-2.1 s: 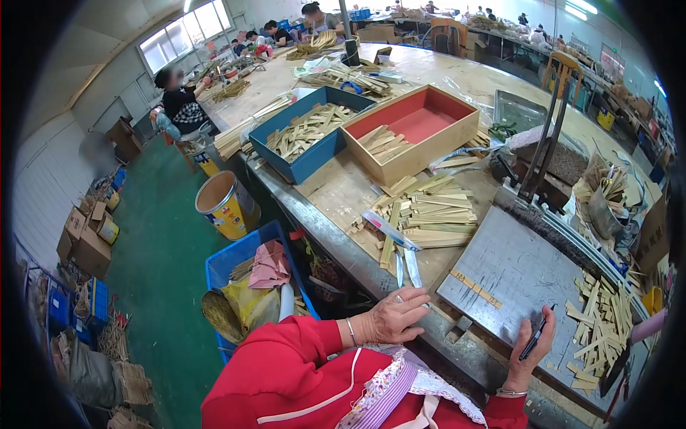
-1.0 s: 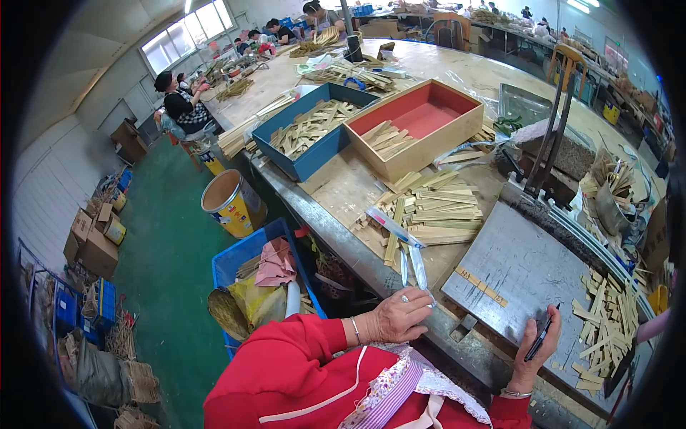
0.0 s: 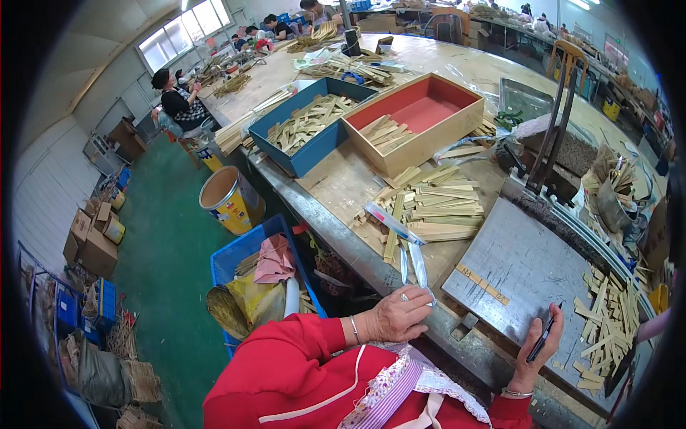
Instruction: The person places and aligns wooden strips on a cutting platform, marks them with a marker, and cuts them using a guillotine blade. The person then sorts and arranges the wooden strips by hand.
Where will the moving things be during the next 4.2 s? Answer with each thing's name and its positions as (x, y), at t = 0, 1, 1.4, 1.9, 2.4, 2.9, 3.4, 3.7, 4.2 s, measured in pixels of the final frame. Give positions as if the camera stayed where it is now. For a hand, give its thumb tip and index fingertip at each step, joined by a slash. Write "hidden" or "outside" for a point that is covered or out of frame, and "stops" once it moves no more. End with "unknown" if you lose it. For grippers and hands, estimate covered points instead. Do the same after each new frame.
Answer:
black marker pen: (541, 337) (540, 336) (541, 335) (540, 335) (634, 301) (550, 384) (574, 397) (578, 387) (575, 384)
thin wooden strip: hidden hidden hidden hidden hidden hidden (602, 324) (604, 323) (572, 298)
thin wooden strip: hidden hidden hidden hidden hidden hidden (600, 323) (602, 325) (574, 303)
left hand: (422, 328)/(430, 309) (311, 113)/(284, 84) (411, 325)/(431, 302) (395, 337)/(410, 316) (447, 360)/(448, 351) (432, 360)/(430, 354) (557, 338)/(557, 329) (583, 315)/(583, 305) (554, 298)/(554, 291)
right hand: (537, 321)/(555, 308) (534, 323)/(555, 307) (534, 324)/(555, 308) (533, 323)/(555, 307) (633, 347)/(632, 288) (549, 372)/(556, 353) (572, 383)/(594, 377) (575, 376)/(597, 369) (570, 372)/(592, 361)

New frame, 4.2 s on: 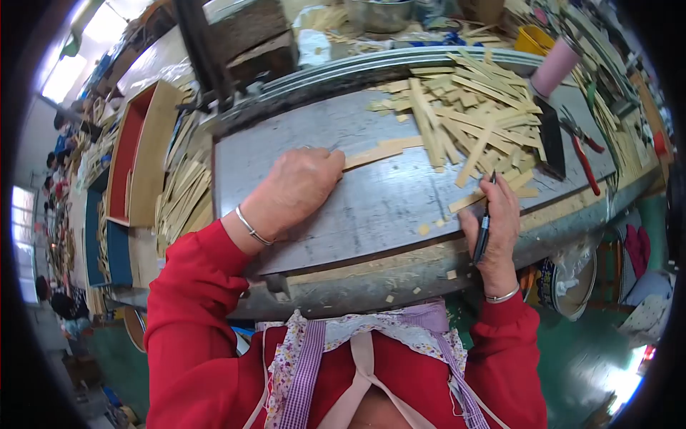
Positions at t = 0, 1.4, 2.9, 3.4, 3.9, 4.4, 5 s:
black marker pen: (485, 223) (398, 226) (396, 227) (397, 225) (397, 223) (409, 224) (406, 227)
thin wooden strip: (348, 161) (235, 132) stops
thin wooden strip: (367, 157) (313, 178) (256, 148) (239, 137) stops
thin wooden strip: (407, 142) (407, 142) (407, 142) (407, 142) (407, 142) (381, 156) (248, 151)
left hand: (338, 174)/(328, 171) (260, 173)/(250, 138) (245, 164)/(243, 148) (256, 175)/(244, 142) (287, 164)/(281, 131) (354, 159)/(346, 155) (259, 188)/(254, 162)
right hand: (464, 214)/(483, 183) (375, 218)/(388, 187) (377, 220)/(385, 187) unknown

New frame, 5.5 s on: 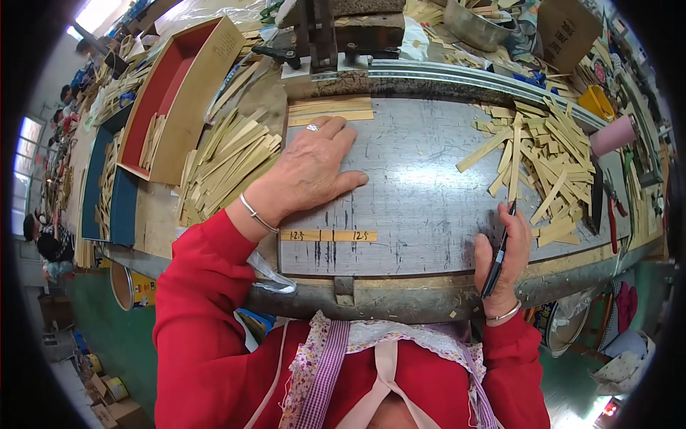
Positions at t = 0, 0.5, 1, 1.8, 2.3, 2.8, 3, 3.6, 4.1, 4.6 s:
black marker pen: (499, 253) (498, 253) (499, 253) (497, 254) (497, 253) (497, 253) (496, 254) (536, 245) (530, 254) (527, 253)
thin wooden strip: (483, 150) (483, 150) (462, 156) (330, 130) (330, 123) stops
thin wooden strip: hidden hidden hidden hidden hidden hidden hidden hidden (467, 152) (348, 156)
left hand: (358, 178)/(352, 136) (391, 169)/(387, 132) (444, 154)/(437, 152) (348, 181)/(343, 145) (348, 178)/(341, 141) (344, 167)/(333, 128) (352, 162)/(335, 135) (503, 162)/(498, 161) (457, 163)/(446, 160) (346, 176)/(345, 157)
right hand: (481, 237)/(503, 215) (481, 237)/(504, 214) (481, 238)/(506, 214) (480, 235)/(502, 214) (479, 236)/(502, 215) (480, 236)/(503, 214) (480, 236)/(502, 213) (531, 226)/(544, 207) (518, 226)/(539, 211) (514, 226)/(534, 208)

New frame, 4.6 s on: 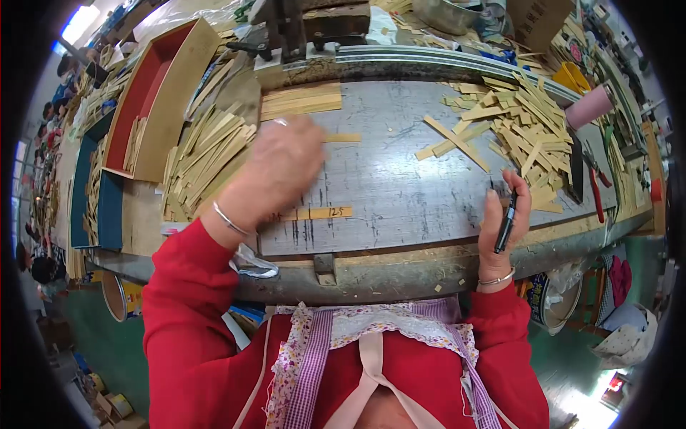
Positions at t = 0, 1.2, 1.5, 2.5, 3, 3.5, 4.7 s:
thin wooden strip: (320, 138) (302, 117) stops
thin wooden strip: (457, 143) (462, 148) (442, 147) (302, 126) stops
thin wooden strip: (452, 140) (452, 140) (452, 140) (452, 140) (452, 140) (454, 145) (301, 133)
left hand: (318, 155)/(316, 137) (436, 136)/(437, 125) (412, 145)/(413, 143) (317, 180)/(315, 144) (350, 165)/(347, 132) (434, 154)/(419, 148) (328, 184)/(322, 146)

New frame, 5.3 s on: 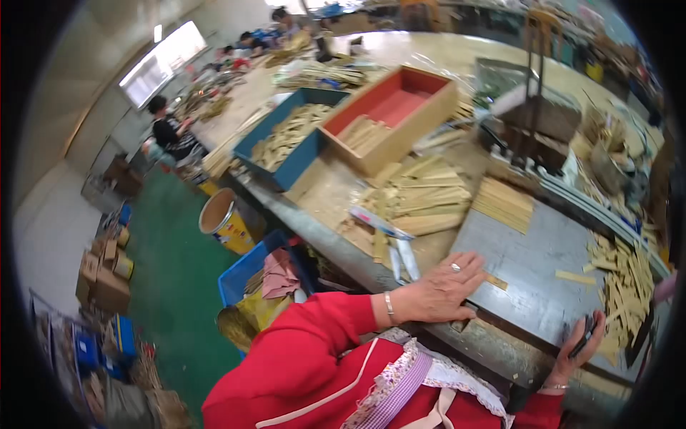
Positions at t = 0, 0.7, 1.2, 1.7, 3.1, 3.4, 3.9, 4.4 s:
thin wooden strip: (576, 278) (576, 278) (576, 278) (576, 278) (581, 273) (583, 274) (495, 244) (211, 89)

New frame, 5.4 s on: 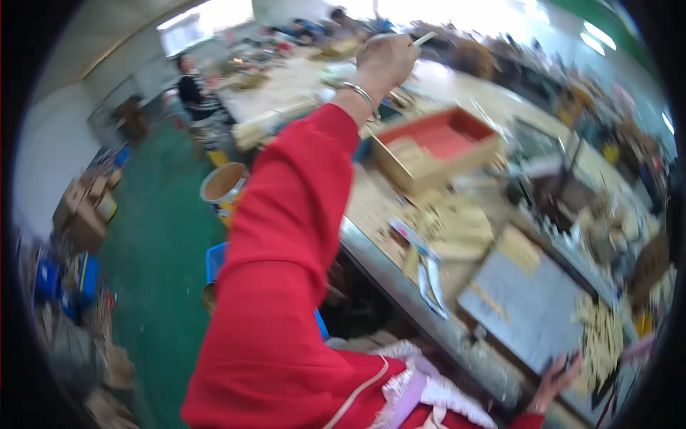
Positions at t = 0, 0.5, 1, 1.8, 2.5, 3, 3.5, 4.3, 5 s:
thin wooden strip: (414, 44) (508, 278) (511, 271) (512, 265) stops
thin wooden strip: hidden (582, 316) (582, 316) (582, 316) (537, 301) (513, 289) (511, 272) stops
thin wooden strip: hidden hidden hidden hidden (568, 319) (568, 319) (568, 319) (571, 319) (511, 287)
left hand: (420, 57)/(408, 57) (515, 285)/(517, 278) (507, 307)/(520, 288) (558, 314)/(568, 299) (526, 291)/(519, 286) (504, 318)/(518, 301) (502, 307)/(517, 283) (566, 319)/(564, 312) (500, 296)/(505, 288)

